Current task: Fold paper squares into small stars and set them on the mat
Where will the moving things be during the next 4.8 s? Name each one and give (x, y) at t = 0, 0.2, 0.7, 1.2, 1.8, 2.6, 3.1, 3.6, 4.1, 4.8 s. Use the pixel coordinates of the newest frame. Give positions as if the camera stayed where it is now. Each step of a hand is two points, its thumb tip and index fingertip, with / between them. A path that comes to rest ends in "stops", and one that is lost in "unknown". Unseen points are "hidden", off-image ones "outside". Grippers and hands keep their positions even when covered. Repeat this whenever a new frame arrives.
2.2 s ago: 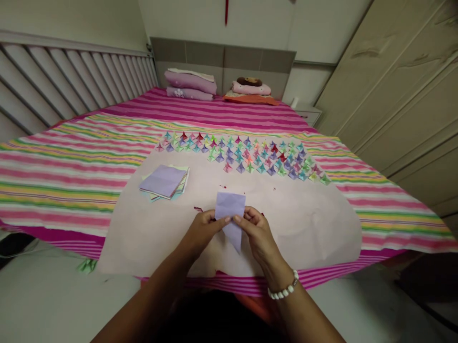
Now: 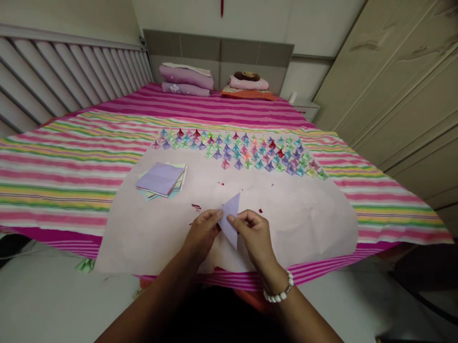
left hand: (224, 211)/(224, 215) (225, 210)/(231, 220) (230, 215)/(234, 224) (228, 215)/(229, 220) (228, 214)/(230, 221) (233, 218)/(235, 225) (230, 215)/(230, 221) (227, 213)/(226, 220) (227, 210)/(227, 221) (238, 223)/(236, 232)
right hand: (229, 216)/(234, 222) (238, 209)/(233, 219) (240, 206)/(239, 217) (232, 219)/(233, 216) (231, 216)/(231, 214) (239, 208)/(235, 208) (235, 216)/(233, 207) (229, 230)/(229, 206) unknown

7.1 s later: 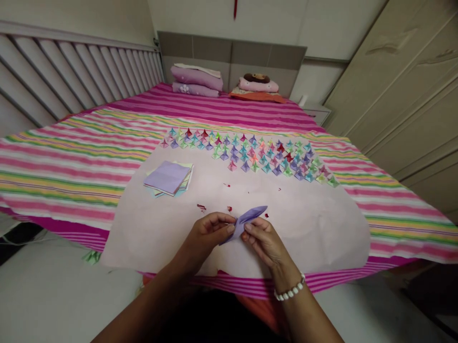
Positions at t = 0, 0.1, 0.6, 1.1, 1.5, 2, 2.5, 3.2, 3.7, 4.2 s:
lavender origami paper: (242, 222) (242, 222) (239, 224) (234, 216) (234, 217) (230, 228) (232, 230) (238, 215) (235, 217) (231, 220)
left hand: (235, 226)/(235, 223) (235, 227)/(234, 223) (235, 230)/(228, 219) (229, 225)/(233, 214) (228, 226)/(232, 215) (223, 224)/(228, 214) (220, 223)/(230, 219) (226, 214)/(233, 217) (231, 228)/(227, 211) (227, 228)/(227, 223)
right hand: (244, 226)/(243, 225) (244, 226)/(242, 224) (242, 226)/(240, 227) (237, 220)/(234, 208) (228, 226)/(229, 207) (237, 228)/(227, 210) (241, 229)/(232, 217) (239, 223)/(238, 220) (235, 226)/(235, 228) (234, 224)/(233, 231)

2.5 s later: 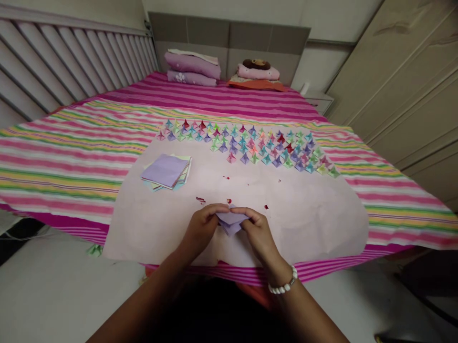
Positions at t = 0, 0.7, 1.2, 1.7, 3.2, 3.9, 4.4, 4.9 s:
lavender origami paper: (231, 222) (236, 207) (234, 209) (230, 212) (230, 215) (230, 215) (227, 220) (234, 217)
left hand: (219, 215)/(230, 211) (224, 206)/(232, 210) (230, 220)/(226, 203) (226, 220)/(226, 215) (230, 219)/(232, 213) (228, 216)/(228, 216) (226, 211)/(227, 214) (230, 216)/(232, 218)
right hand: (240, 220)/(231, 209) (238, 215)/(237, 212) (234, 218)/(234, 220) (233, 216)/(232, 222) (233, 219)/(235, 221) (238, 216)/(239, 218) (232, 218)/(234, 222) (239, 211)/(238, 216)

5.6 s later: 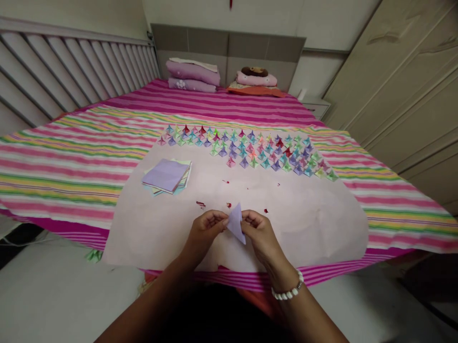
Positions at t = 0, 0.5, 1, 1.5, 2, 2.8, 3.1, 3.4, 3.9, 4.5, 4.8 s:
lavender origami paper: (235, 223) (230, 220) (234, 223) (233, 218) (232, 214) (228, 221) (228, 224) (227, 230) (233, 219) (230, 223) (229, 224)
left hand: (229, 220)/(227, 219) (230, 224)/(232, 215) (225, 224)/(235, 222) (232, 228)/(238, 221) (234, 223)/(234, 222) (234, 213)/(226, 225) (229, 209)/(222, 226) (232, 212)/(224, 225) (230, 223)/(225, 213) (231, 228)/(224, 222) (230, 226)/(227, 224)
right hand: (234, 221)/(236, 221) (236, 222)/(228, 222) (241, 220)/(238, 214) (239, 213)/(237, 216) (232, 225)/(240, 229) (226, 229)/(231, 241) (224, 231)/(229, 241) (231, 224)/(233, 234) (239, 218)/(238, 221) (236, 224)/(237, 215) (232, 227)/(233, 219)

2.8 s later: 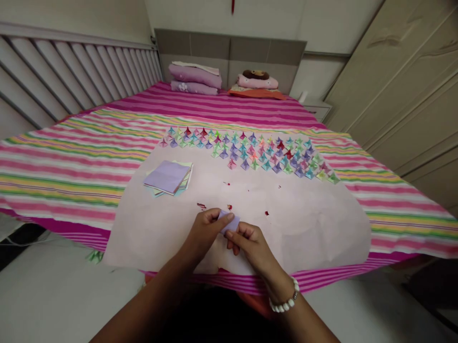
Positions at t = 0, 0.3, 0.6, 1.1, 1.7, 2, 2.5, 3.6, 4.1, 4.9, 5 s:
lavender origami paper: (229, 223) (228, 226) (227, 232) (234, 221) (231, 225) (230, 227) (232, 227) (231, 223) (232, 214) (237, 220) (235, 221)
left hand: (235, 215)/(227, 227) (230, 212)/(223, 228) (233, 215)/(225, 227) (230, 225)/(225, 215) (232, 231)/(225, 224) (230, 228)/(228, 226) (227, 228)/(230, 224) (228, 218)/(225, 213) (229, 219)/(227, 224) (229, 217)/(233, 218) (232, 222)/(232, 219)
right hand: (226, 231)/(232, 244) (225, 233)/(229, 243) (231, 226)/(233, 236) (240, 220)/(239, 223) (237, 226)/(238, 218) (233, 229)/(234, 222) (237, 229)/(237, 225) (236, 225)/(241, 204) (242, 227)/(244, 203) (240, 221)/(242, 222) (238, 223)/(240, 223)

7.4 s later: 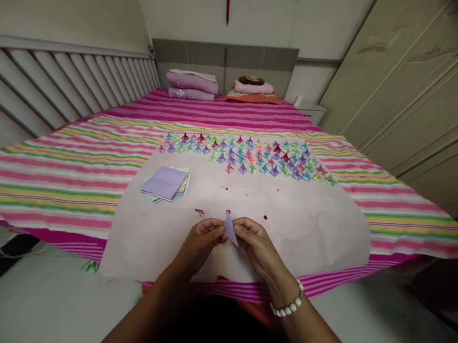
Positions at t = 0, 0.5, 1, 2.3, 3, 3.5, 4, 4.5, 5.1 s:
left hand: (228, 228)/(225, 229) (228, 229)/(225, 228) (232, 230)/(234, 222) (232, 231)/(235, 230) (232, 225)/(232, 227) (228, 221)/(222, 237) (230, 223)/(224, 238) (227, 220)/(222, 235) (230, 232)/(224, 227)
right hand: (234, 226)/(232, 227) (232, 231)/(230, 222) (236, 229)/(226, 222) (239, 222)/(233, 220) (230, 233)/(233, 222) (222, 233)/(222, 247) (223, 236)/(216, 251) (225, 236)/(225, 240) (232, 234)/(235, 226)

